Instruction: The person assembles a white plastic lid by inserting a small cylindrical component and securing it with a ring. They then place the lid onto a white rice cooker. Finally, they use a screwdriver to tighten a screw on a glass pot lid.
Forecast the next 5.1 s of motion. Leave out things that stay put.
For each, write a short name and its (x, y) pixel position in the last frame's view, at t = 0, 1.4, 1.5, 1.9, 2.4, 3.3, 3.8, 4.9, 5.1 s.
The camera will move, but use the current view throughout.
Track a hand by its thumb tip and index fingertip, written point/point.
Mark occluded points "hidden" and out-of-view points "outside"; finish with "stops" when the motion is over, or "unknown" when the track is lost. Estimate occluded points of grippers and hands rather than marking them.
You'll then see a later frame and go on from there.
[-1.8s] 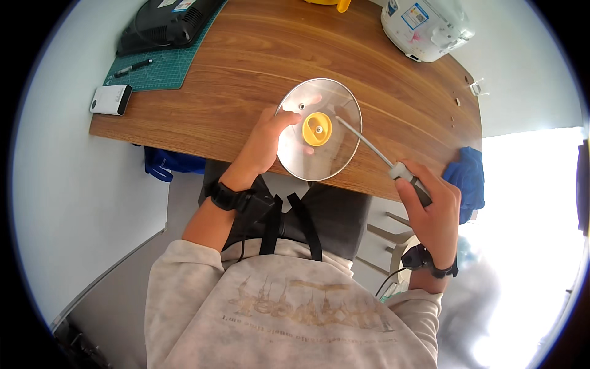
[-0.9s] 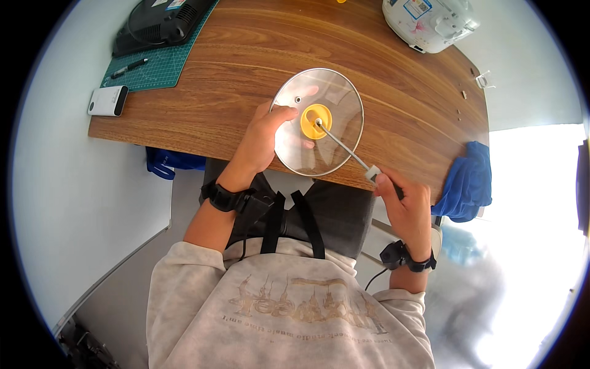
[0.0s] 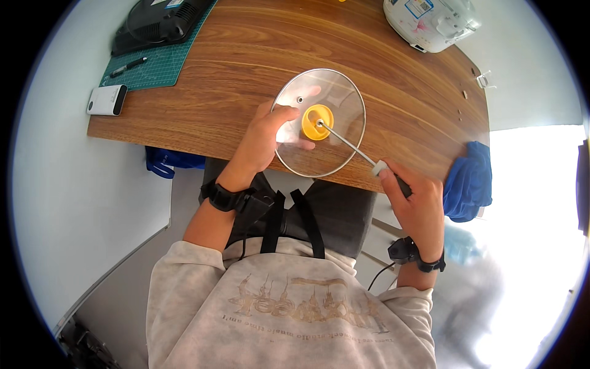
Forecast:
screwdriver with gray and white handle: (372, 163) (397, 155) (385, 164) (371, 169) (367, 171) (369, 151) (374, 169) (372, 161) (373, 150)
right hand: (384, 175)/(385, 167) (402, 173)/(407, 160) (395, 177)/(397, 170) (383, 179)/(381, 177) (374, 184)/(383, 187) (391, 169)/(393, 151) (385, 179)/(384, 179) (380, 177)/(393, 166) (389, 170)/(395, 154)

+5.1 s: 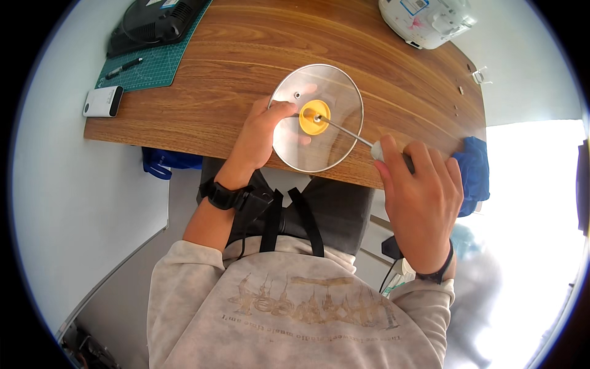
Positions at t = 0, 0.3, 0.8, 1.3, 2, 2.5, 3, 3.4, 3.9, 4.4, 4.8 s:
glass pot lid with yellow knob: (316, 118) (316, 116) (328, 104) (361, 22) (325, 25) (323, 24) (332, 36) (347, 48) (355, 47) (374, 48) (376, 49)
screwdriver with gray and white handle: (371, 146) (380, 146) (403, 107) (431, 40) (393, 56) (377, 63) (382, 55) stops
left hand: (289, 103)/(305, 91) (292, 104)/(308, 87) (293, 83)/(313, 66) (320, 1)/outside (319, 26)/(328, 25) (315, 25)/(323, 22) (326, 35)/(330, 24) (337, 38)/(344, 33) (361, 48)/(354, 34) (360, 100)/(369, 29) (361, 101)/(373, 29)
right hand: (386, 165)/(392, 149) (390, 159)/(398, 148) (381, 122)/(394, 131) (408, 42)/(401, 44) (393, 63)/(398, 60) (380, 74)/(387, 67) (399, 55)/(401, 52) (359, 50)/(361, 48) (358, 54)/(358, 53) (370, 44)/(360, 49) (376, 42)/(359, 46)

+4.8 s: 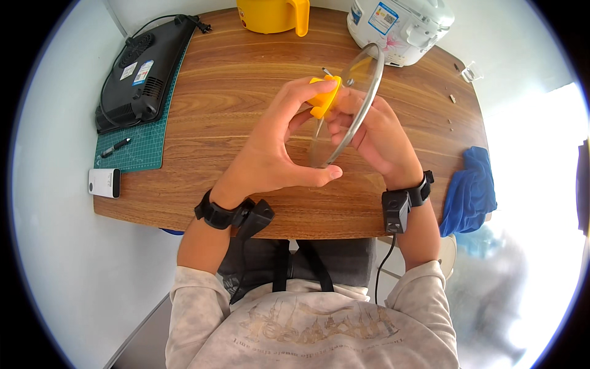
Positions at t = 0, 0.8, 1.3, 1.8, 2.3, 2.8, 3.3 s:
glass pot lid with yellow knob: (343, 105) (337, 102) (334, 98) (338, 104) (333, 101) stops
left hand: (335, 171)/(334, 85) (333, 171)/(328, 82) (333, 163)/(326, 80) (336, 170)/(330, 86) (334, 163)/(327, 84) (335, 158)/(324, 81) (334, 159)/(321, 82)
right hand: (343, 94)/(326, 103) (333, 105)/(336, 98) (333, 103)/(333, 102) (333, 105)/(328, 103) (331, 101)/(332, 111) (330, 106)/(334, 100) (333, 108)/(336, 105)

